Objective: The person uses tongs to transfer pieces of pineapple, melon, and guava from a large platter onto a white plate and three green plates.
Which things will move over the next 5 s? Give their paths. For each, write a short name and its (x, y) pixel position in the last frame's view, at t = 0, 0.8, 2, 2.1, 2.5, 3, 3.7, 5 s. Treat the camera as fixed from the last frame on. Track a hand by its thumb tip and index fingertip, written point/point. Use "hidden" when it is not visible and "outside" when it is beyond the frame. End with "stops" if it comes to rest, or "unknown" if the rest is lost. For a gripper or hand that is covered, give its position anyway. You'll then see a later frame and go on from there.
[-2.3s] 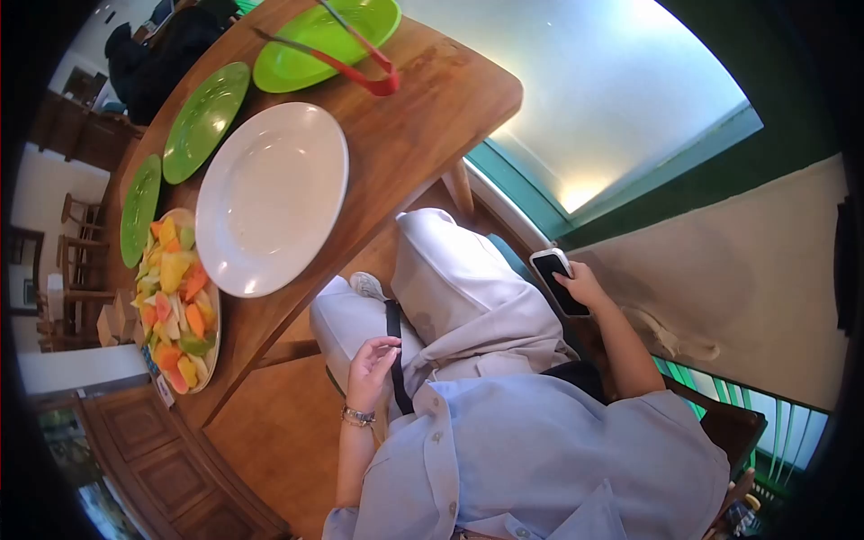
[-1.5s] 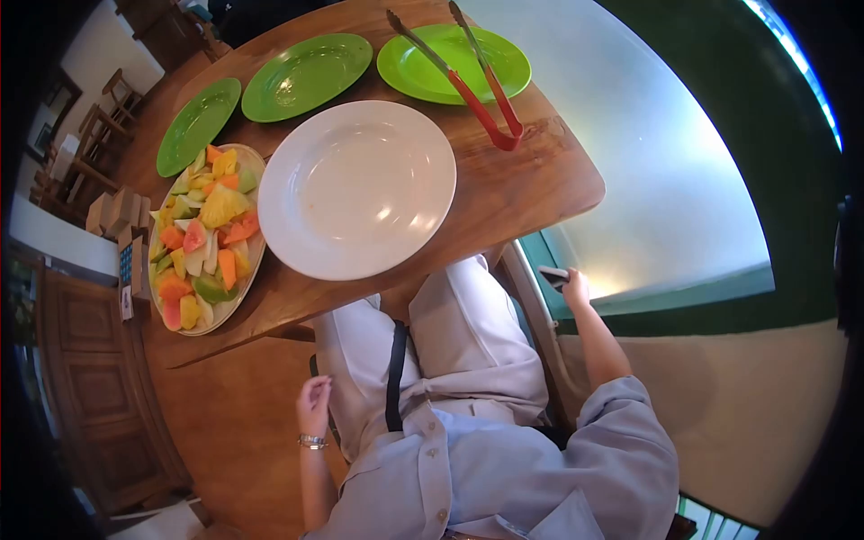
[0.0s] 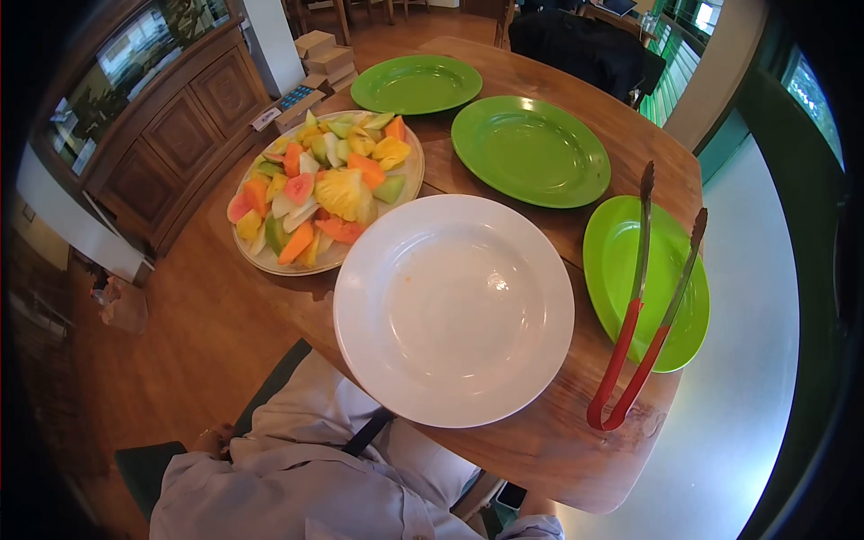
red-handled metal tongs: (651, 308) (651, 308) (667, 298) (672, 290) (522, 321) (457, 294) (465, 285) (470, 308)
smartphone in a white case: (512, 495) (488, 513) (487, 493) stops
large pineapple wedge: (342, 193) (342, 193) (342, 193) (342, 193) (342, 193) (342, 193) (320, 196) (262, 297)
left hand: (237, 424)/(237, 428) (259, 402)/(254, 397) (307, 354)/(300, 335) stops
right hand: (523, 456)/(535, 456) (556, 444)/(562, 444) (635, 331)/(664, 353) (630, 350)/(658, 363) (494, 496)/(542, 463) (457, 458)/(487, 416) (483, 450)/(500, 405) (469, 464)/(501, 433)

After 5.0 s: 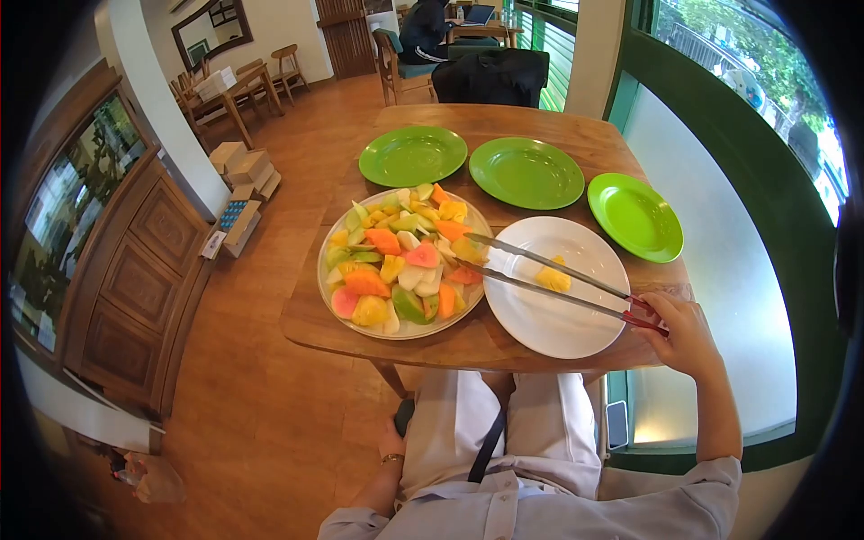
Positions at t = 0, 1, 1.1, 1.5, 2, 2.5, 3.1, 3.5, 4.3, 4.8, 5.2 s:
red-handled metal tongs: (567, 281) (581, 273) (589, 259) (639, 183) (583, 181) (631, 216) (618, 224) (583, 229) (574, 223) (576, 221) (574, 228)
right hand: (644, 329)/(646, 301) (673, 317)/(674, 286) (687, 294)/(686, 263) (710, 170)/(693, 140) (639, 140)/(623, 129) (687, 213)/(644, 185) (675, 250)/(694, 235) (625, 248)/(643, 233) (617, 242)/(633, 229) (618, 241)/(636, 232) (617, 251)/(630, 239)

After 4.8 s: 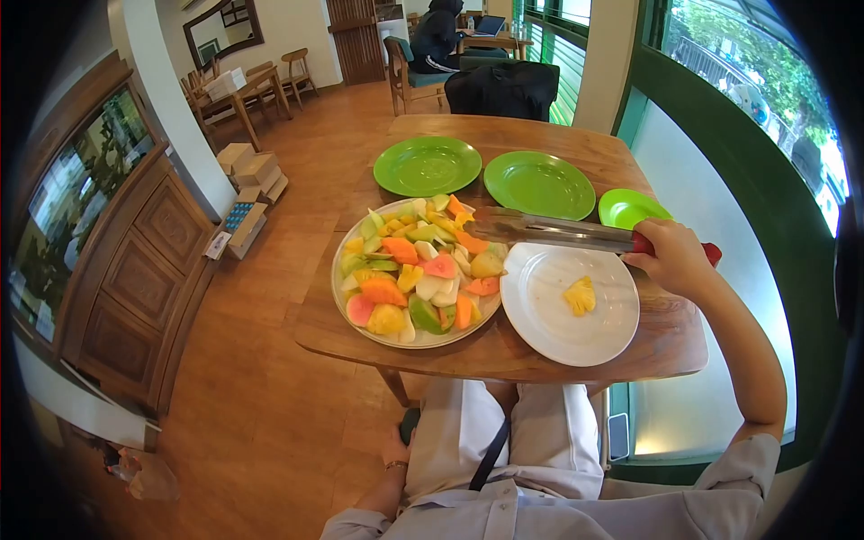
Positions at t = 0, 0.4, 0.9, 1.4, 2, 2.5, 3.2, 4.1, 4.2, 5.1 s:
red-handled metal tongs: (591, 236) (590, 243) (587, 247) (606, 220) (592, 214) (576, 233) (577, 242) (619, 226) (621, 225) (563, 234)
orange papaya piece: (471, 242) (471, 242) (476, 240) (529, 194) stops
small pineapple chunk: (464, 220) (464, 220) (464, 220) (464, 220) (464, 220) (464, 220) (473, 221) (534, 197) stops
right hand: (632, 257)/(648, 248) (630, 266)/(643, 254) (625, 266)/(639, 257) (627, 236)/(641, 236) (627, 236)/(640, 226) (612, 252)/(624, 243) (615, 260)/(626, 251) (643, 242)/(655, 238) (642, 243)/(655, 239) (586, 253)/(600, 248)

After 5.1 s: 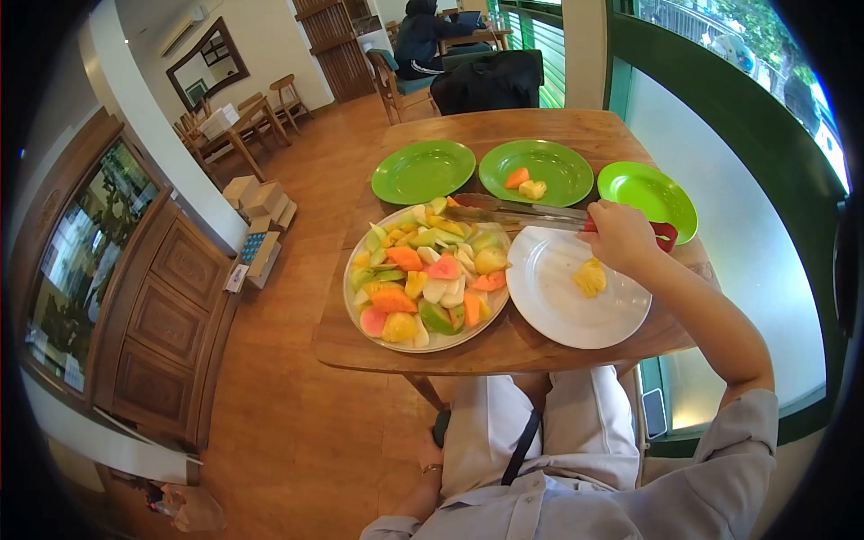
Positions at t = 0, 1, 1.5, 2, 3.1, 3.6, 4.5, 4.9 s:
red-handled metal tongs: (560, 217) (576, 214) (575, 214) (598, 186) (532, 201) (517, 211) (549, 222) (559, 224)
orange papaya slice: (455, 204) (470, 214) (473, 217) (502, 171) (526, 172) stops
right hand: (586, 233)/(599, 226) (608, 227)/(617, 217) (611, 220)/(614, 213) (629, 199)/(637, 195) (561, 219)/(583, 225) (543, 226)/(571, 224) (589, 239)/(606, 233) (589, 242)/(605, 232)

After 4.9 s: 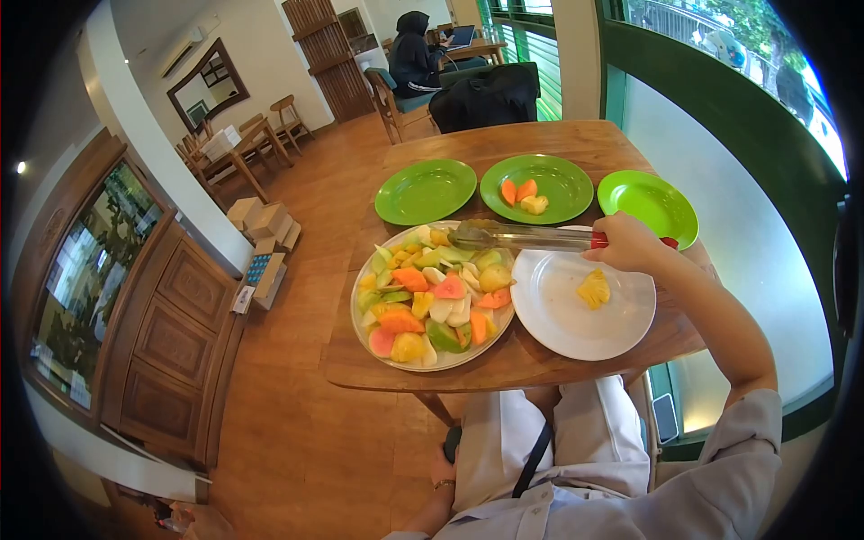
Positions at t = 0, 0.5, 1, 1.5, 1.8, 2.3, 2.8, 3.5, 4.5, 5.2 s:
red-handled metal tongs: (560, 239) (565, 239) (576, 233) (590, 210) (567, 228) (561, 232) (583, 206) (540, 235) (559, 220) (603, 190)
small yellow fruit piece: (463, 245) (473, 240) (486, 225) (521, 191) (522, 200) stops
pale green melon slice: (441, 226) (441, 226) (441, 226) (441, 226) (441, 226) (469, 219) (511, 195) (506, 199) stops
rounded yellow fruit chunk: (439, 236) (439, 236) (439, 236) (439, 236) (439, 236) (439, 236) (439, 236) (439, 236) (462, 205) (557, 199)
right hand: (591, 254)/(607, 244) (596, 253)/(610, 244) (606, 247)/(620, 242) (615, 231)/(628, 229) (595, 244)/(609, 239) (585, 247)/(598, 240) (603, 223)/(617, 222) (569, 254)/(584, 242) (588, 235)/(603, 232) (623, 215)/(635, 218)

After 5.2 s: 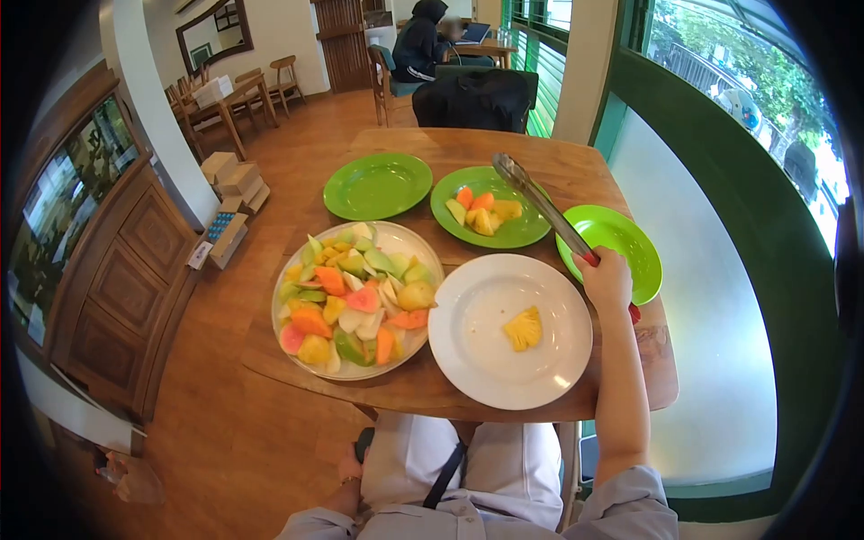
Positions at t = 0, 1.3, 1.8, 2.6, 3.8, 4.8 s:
red-handled metal tongs: (562, 225) (543, 146) (491, 224) (491, 233) (536, 212) (506, 216)
right hand: (578, 257)/(591, 262) (613, 194)/(629, 156) (543, 229)/(547, 208) (532, 238)/(540, 221) (589, 221)/(584, 192) (552, 202)/(541, 188)

